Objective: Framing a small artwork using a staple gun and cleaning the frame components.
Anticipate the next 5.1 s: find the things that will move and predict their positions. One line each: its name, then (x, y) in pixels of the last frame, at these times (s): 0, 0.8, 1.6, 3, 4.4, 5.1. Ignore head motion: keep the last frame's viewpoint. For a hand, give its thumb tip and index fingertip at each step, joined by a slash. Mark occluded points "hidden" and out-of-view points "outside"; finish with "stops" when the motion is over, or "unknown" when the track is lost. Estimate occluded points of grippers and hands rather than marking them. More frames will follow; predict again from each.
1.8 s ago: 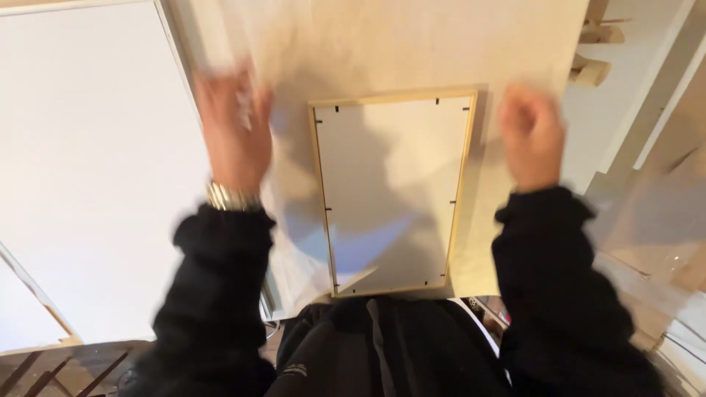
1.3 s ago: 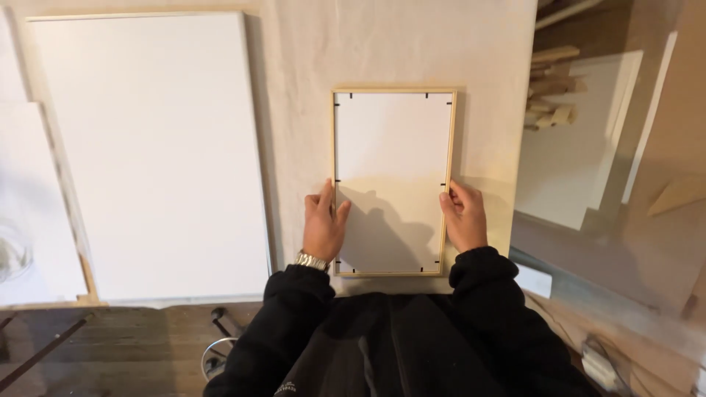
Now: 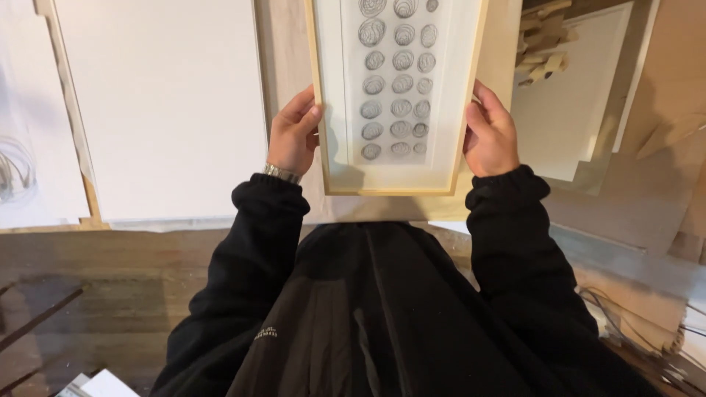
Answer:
small wooden picture frame: (395, 77) (389, 122) (396, 116) (470, 44) (384, 125) (385, 128)
left hand: (320, 110)/(325, 87) (320, 123)/(327, 105) (329, 132)/(335, 124) (320, 75)/(322, 53) (369, 190)/(376, 187) (319, 195)/(291, 156)
right hand: (470, 107)/(466, 78) (456, 122)/(449, 101) (457, 136)/(451, 117) (514, 73)/(515, 66) (395, 72)/(379, 68) (460, 185)/(483, 148)

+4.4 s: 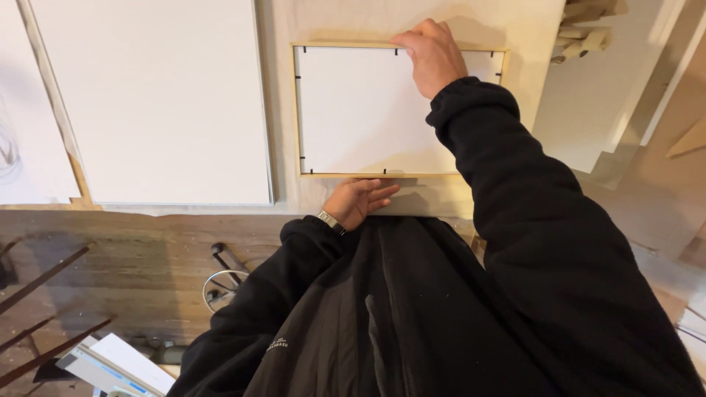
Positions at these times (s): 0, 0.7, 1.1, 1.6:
small wooden picture frame: (397, 111) (398, 114) (398, 91) (405, 80)
left hand: (375, 181)/(383, 177) (322, 184)/(293, 142) (315, 159)/(292, 119) (326, 156)/(302, 119)
right hand: (414, 49)/(396, 43) (474, 181)/(505, 143) (467, 167)/(495, 134) (469, 184)/(499, 163)

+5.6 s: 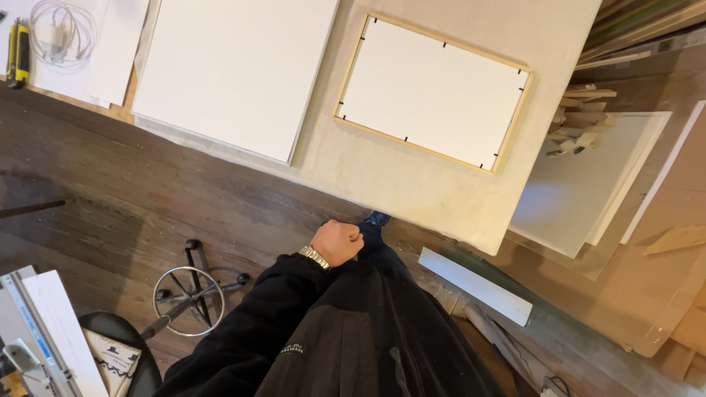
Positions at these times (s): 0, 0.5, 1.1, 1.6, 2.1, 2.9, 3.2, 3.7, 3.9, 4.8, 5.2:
left hand: (361, 237)/(346, 242) (309, 281)/(296, 288) outside outside outside outside outside outside outside outside outside

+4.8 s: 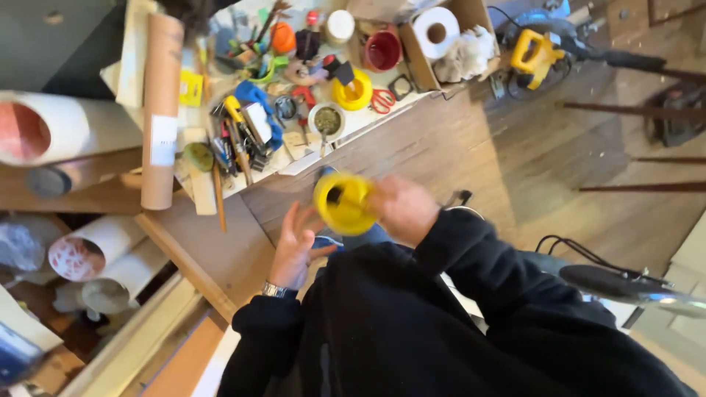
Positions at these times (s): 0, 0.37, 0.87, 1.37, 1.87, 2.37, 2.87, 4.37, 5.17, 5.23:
yellow plastic cup with foam brush: (346, 203) (333, 220) (329, 222) (324, 252) (383, 311) outside outside outside outside outside
translucent SHEIN plastic bag: (381, 7) (381, 7) outside (399, 176) (423, 360) outside outside outside stops
left hand: (310, 232)/(297, 203) (305, 226)/(310, 197) (299, 225)/(313, 196) (295, 269)/(314, 220) (386, 304)/(391, 295) outside outside outside outside outside
right hand: (382, 212)/(374, 206) (385, 164)/(364, 140) (380, 1)/outside unknown

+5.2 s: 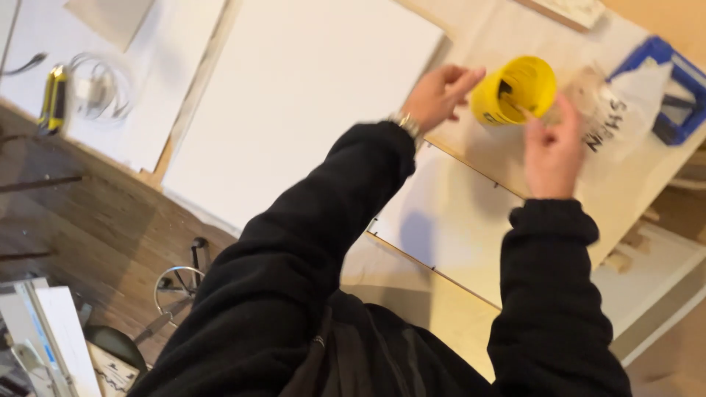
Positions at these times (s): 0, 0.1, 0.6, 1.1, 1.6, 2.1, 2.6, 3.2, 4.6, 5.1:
purple thermos: hidden hidden hidden hidden outside (546, 215) (595, 169) (574, 163) hidden outside
left hand: (477, 73)/(466, 77) (458, 94)/(456, 97) (208, 227)/(227, 234) (71, 230)/(90, 227) (105, 208)/(123, 208) (187, 219)/(162, 228) (204, 262)/(200, 257) (209, 267)/(206, 262) (147, 232)/(150, 233) (142, 124)/(149, 111)
right hand: (530, 122)/(556, 97) (542, 121)/(570, 96) (193, 6)/outside outside outside (597, 183)/(626, 198) (578, 130)/(618, 138) (572, 133)/(599, 161) unknown

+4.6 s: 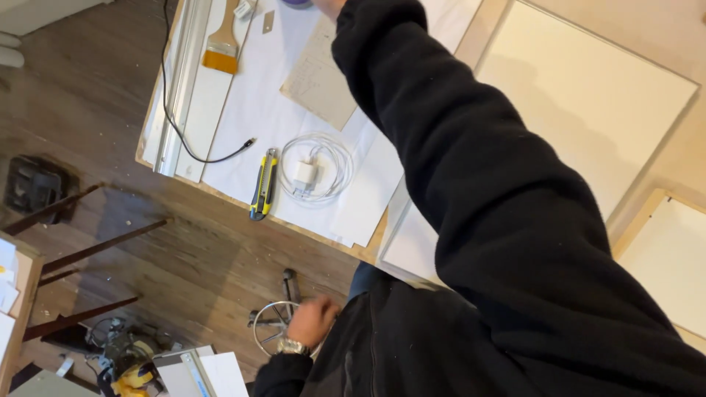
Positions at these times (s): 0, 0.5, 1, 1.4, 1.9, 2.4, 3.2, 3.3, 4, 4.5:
large white framed panel: (557, 138) (557, 138) (575, 189) (563, 185) (524, 170) (517, 160) (504, 154) (514, 154) (538, 147) (490, 140)
yellow and black utility knife: (264, 184) (264, 184) (264, 184) (264, 184) (264, 184) (264, 184) (230, 182) (217, 193) (407, 194) (455, 204)
white charger with coiled cable: (313, 170) (313, 170) (313, 170) (313, 170) (313, 170) (315, 182) (367, 192) stops
left hand: (336, 304)/(332, 303) (394, 220)/(392, 203) (421, 200)/(403, 178) (408, 190)/(390, 174) (374, 168)/(360, 153) (242, 198)/(242, 189) (244, 205)/(224, 197) (235, 212)/(214, 206) (421, 223)/(409, 202) (479, 236)/(465, 212)

